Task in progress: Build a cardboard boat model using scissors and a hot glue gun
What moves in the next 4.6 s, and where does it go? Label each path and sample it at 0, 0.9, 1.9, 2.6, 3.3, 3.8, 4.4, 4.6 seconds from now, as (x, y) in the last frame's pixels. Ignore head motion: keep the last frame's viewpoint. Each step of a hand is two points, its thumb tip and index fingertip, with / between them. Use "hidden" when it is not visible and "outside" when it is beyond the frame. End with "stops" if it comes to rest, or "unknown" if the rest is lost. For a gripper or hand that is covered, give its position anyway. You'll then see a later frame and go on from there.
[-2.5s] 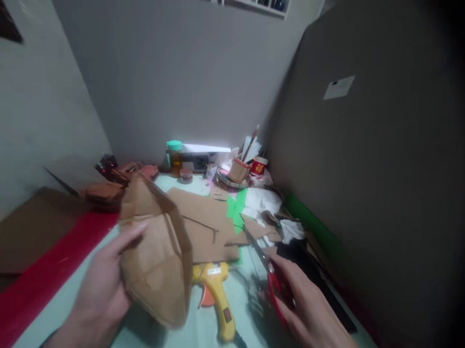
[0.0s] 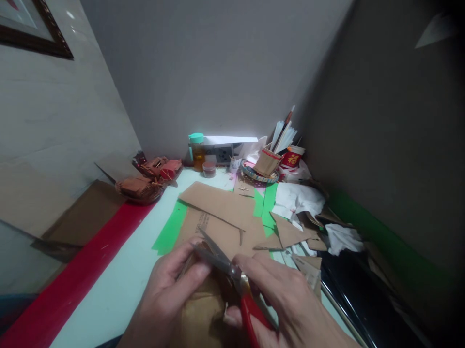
cardboard boat hull: (201, 311) (202, 346) outside outside outside (159, 240) (125, 225) (127, 225)
red-handled scissors: (243, 287) (248, 297) (269, 313) (279, 282) (305, 339) (299, 273) (233, 263) (231, 263)
left hand: (218, 254)/(221, 257) (223, 273)/(232, 277) (239, 301)/(245, 323) (224, 266)/(240, 253) (253, 346)/(271, 316) (167, 214)/(187, 204) (199, 235)/(200, 218) (196, 236)/(199, 220)
right hand: (232, 305)/(237, 295) (239, 317)/(250, 309) (253, 345)/(273, 321) (272, 290)/(283, 291) (315, 346)/(312, 343) (281, 270)/(304, 287) (230, 269)/(232, 270) (226, 274)/(235, 278)

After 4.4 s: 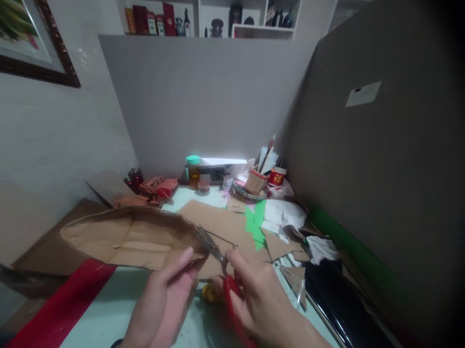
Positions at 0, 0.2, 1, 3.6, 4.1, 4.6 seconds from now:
cardboard boat hull: (134, 239) (136, 239) (136, 246) (154, 250) (153, 252) (152, 254)
red-handled scissors: (227, 273) (225, 273) (226, 278) (246, 261) (236, 277) (238, 275)
left hand: (198, 247)/(199, 232) (194, 249)/(197, 234) (199, 256)/(201, 244) (182, 256)/(176, 238) unknown
right hand: (225, 278)/(226, 279) (221, 283)/(229, 286) (224, 286)/(227, 286) (238, 266)/(243, 272) (218, 309)/(229, 277) (223, 295)/(230, 267)

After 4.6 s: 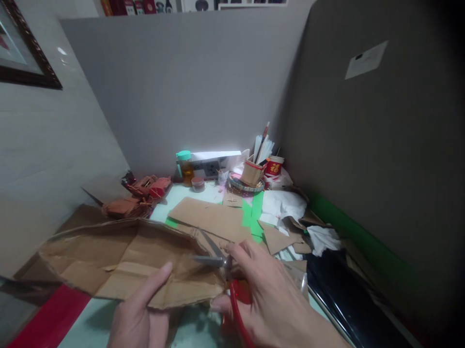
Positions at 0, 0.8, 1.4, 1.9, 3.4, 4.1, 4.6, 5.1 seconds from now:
cardboard boat hull: (134, 263) (136, 268) (137, 273) (141, 274) (159, 277) (155, 263) (142, 264) (277, 329)
red-handled scissors: (232, 277) (230, 279) (223, 282) (223, 283) (234, 283) (248, 256) (248, 256) (283, 233)
right hand: (216, 302)/(224, 268) (214, 290)/(234, 292) (204, 310)/(232, 301) (203, 304)/(233, 307) (240, 292)/(234, 290) (231, 256)/(236, 271) (226, 261)/(233, 265) (256, 240)/(259, 235)

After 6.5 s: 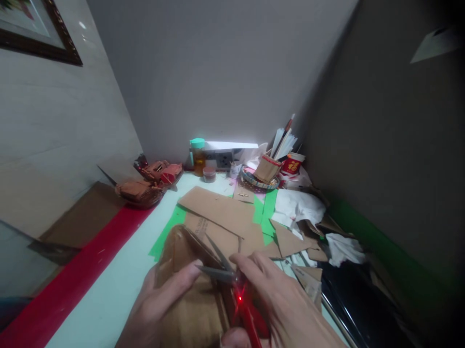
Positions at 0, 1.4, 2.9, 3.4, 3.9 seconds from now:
cardboard boat hull: (190, 295) (156, 281) (139, 272) stops
red-handled scissors: (240, 290) (298, 263) (273, 268) (285, 286) (360, 337)
small triangular cardboard piece: hidden (187, 294) (184, 286) outside hidden
left hand: (197, 258)/(189, 240) (166, 227)/(177, 230) (170, 312)/(179, 296) outside unknown
right hand: (233, 325)/(229, 273) (280, 253)/(280, 260) (270, 270)/(270, 273) (260, 292)/(258, 276) (330, 333)/(304, 298)

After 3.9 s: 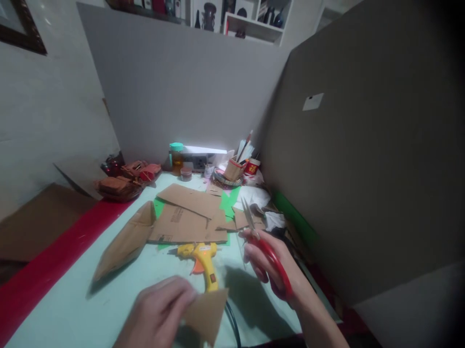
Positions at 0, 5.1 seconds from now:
red-handled scissors: (260, 245) (250, 235)

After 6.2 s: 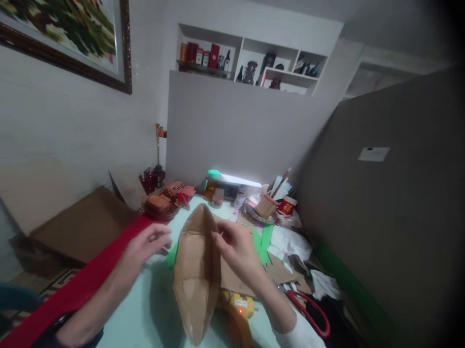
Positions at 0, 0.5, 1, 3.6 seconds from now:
cardboard boat hull: (197, 271) (255, 235) (257, 221) (253, 238)
left hand: (165, 230)/(169, 236) (258, 219)/(248, 205) (251, 226)/(244, 220) (249, 224)/(244, 222)
right hand: (213, 232)/(212, 236) (264, 214)/(253, 201) (262, 218)/(252, 212) (259, 230)/(249, 218)

